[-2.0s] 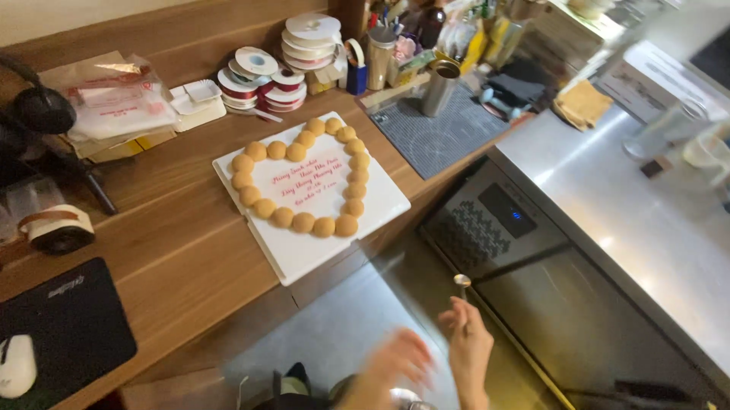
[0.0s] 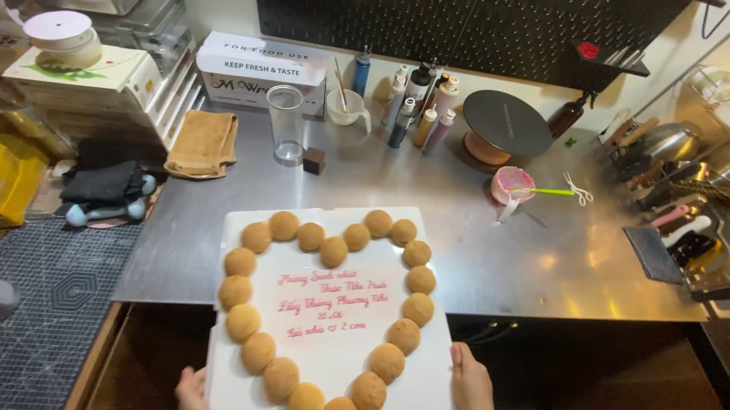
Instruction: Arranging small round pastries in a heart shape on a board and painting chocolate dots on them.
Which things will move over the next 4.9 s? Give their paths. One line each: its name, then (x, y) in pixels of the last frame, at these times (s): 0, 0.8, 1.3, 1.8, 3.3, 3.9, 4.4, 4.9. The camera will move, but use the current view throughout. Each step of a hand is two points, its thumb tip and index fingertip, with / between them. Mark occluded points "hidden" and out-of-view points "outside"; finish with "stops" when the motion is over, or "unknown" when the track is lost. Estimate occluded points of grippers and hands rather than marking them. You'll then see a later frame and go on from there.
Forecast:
white square cake board with pink lettering: (328, 319) (396, 209) (391, 201) stops
long thin metal spoon: hidden (508, 265) (493, 235) (479, 206) (475, 213) stops
small round golden pastry: (416, 253) (450, 176) stops
small round golden pastry: (403, 232) (443, 160) (439, 167) stops
small round golden pastry: (378, 223) (427, 154) (422, 160) stops
small round golden pastry: (356, 237) (412, 162) stops
right hand: (452, 346)/(449, 347) (472, 241)/(474, 247) (507, 215)/(509, 224) (478, 236)/(478, 221) (364, 237)/(370, 206) (348, 223)/(356, 194) (360, 213)/(372, 191) (439, 197)/(431, 197)

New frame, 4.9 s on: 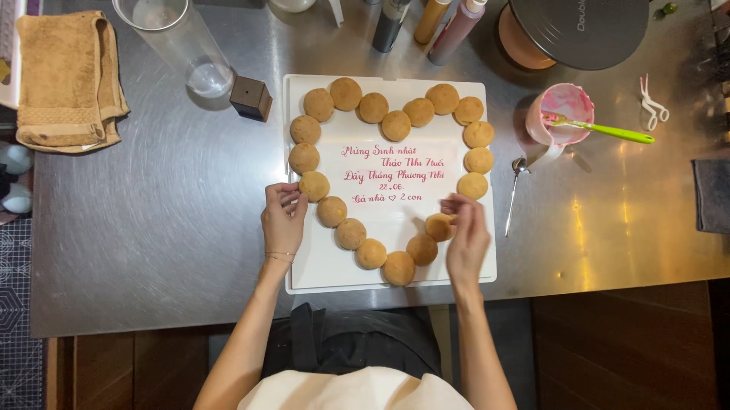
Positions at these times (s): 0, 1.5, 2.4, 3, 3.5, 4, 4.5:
left hand: (304, 195)/(293, 188) (299, 189)/(292, 182) (284, 140)/(281, 134) (327, 132)/(304, 111) (334, 104)/(310, 82) (329, 117)/(318, 86) (117, 114)/(100, 103)
right hand: (464, 206)/(451, 197) (336, 189)/(330, 174) (342, 139)/(334, 123) (326, 115)/(308, 93) (368, 55)/(358, 37) (409, 137)/(403, 126) (280, 122)/(264, 121)

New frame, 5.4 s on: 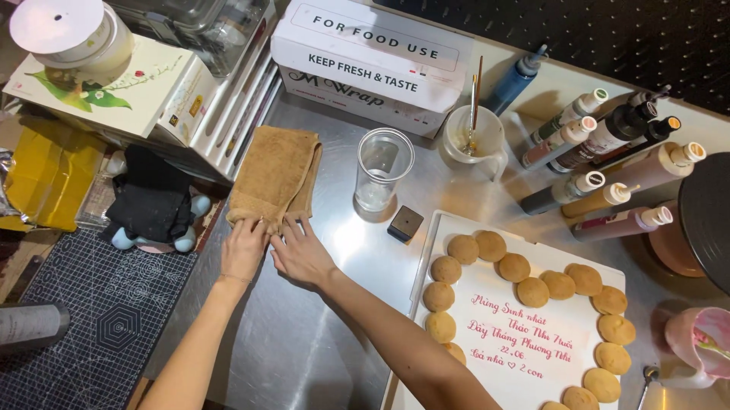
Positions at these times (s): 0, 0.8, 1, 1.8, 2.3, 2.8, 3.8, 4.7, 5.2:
folded tan towel: (275, 178) (287, 198) (285, 224) (286, 168) (299, 195) stops
left hand: (267, 233)/(264, 221) (290, 280)/(283, 267) (265, 231)/(234, 217) (299, 197)/(276, 171) (250, 173)/(236, 169) (454, 266)/(451, 238) (483, 262)/(497, 221) (487, 259)/(510, 255) (527, 298)/(524, 258)
right hand: (275, 254)/(281, 242) (306, 245)/(301, 226) (317, 259)/(312, 239) (445, 387)/(433, 371) outside (618, 379)/(625, 362) (532, 262)/(547, 237) (513, 297)/(528, 265) (545, 294)/(546, 257)

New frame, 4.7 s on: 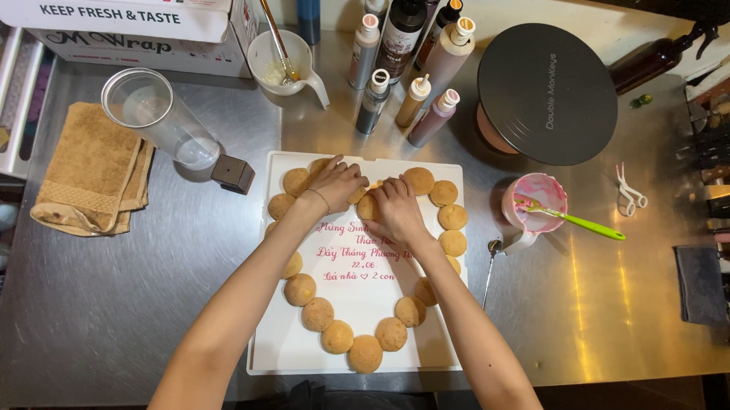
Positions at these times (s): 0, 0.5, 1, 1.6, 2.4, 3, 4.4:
left hand: (345, 197)/(366, 186) (383, 221)/(374, 185) (380, 225)/(371, 193) (398, 216)/(391, 189) (415, 203)/(415, 171) (417, 204)/(413, 170) (300, 321)/(289, 304)
right hand: (368, 225)/(375, 190) (396, 213)/(387, 178) (397, 210)/(385, 184) (414, 206)/(408, 172) (433, 205)/(447, 184) (430, 204)/(445, 180) (465, 247)/(471, 235)

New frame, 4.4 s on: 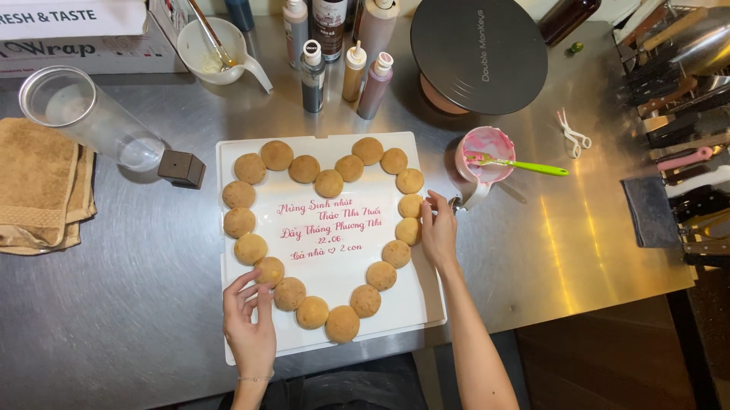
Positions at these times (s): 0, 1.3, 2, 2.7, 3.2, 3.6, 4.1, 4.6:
small round golden pastry: (409, 181) (410, 178) (409, 179) (280, 151) (273, 174) (282, 176) (355, 165) (407, 179)
left hand: (266, 290)/(254, 275) (390, 167)/(405, 144) (353, 155)/(342, 139) (301, 154)/(275, 135) (291, 178)/(262, 157) (298, 179)/(274, 163) (368, 174)/(349, 147) (394, 174)/(417, 160)
right hand: (426, 203)/(430, 192) (394, 181)/(419, 167) (398, 186)/(417, 166) (356, 173)/(341, 151) (366, 171)/(350, 140) (368, 168)/(355, 137) (398, 152)/(392, 117) (418, 181)/(424, 173)

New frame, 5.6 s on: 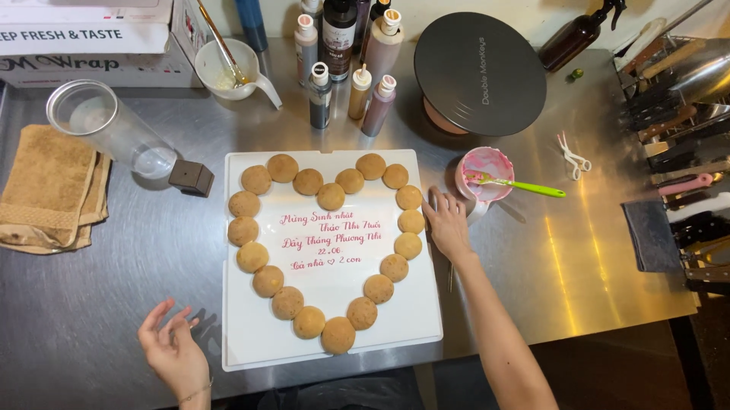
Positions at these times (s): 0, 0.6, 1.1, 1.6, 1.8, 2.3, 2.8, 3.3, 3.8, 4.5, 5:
left hand: (178, 319)/(161, 307) (337, 316)/(330, 298) (384, 307)/(371, 279) (389, 185)/(404, 170) (390, 176)/(408, 165) (389, 186)/(403, 159) (408, 223)/(403, 208) (399, 216)/(398, 210) (396, 233)/(398, 226) (379, 262)/(382, 257) (382, 308)/(378, 270)
right hand: (432, 217)/(422, 199) (416, 277)/(422, 273) (413, 287)/(419, 278) (399, 203)/(425, 184) (391, 202)/(419, 180) (401, 197)/(425, 180) (430, 224)/(426, 219) (440, 233)/(434, 228) (426, 246)/(423, 239) (414, 274)/(414, 263) (402, 303)/(403, 289)

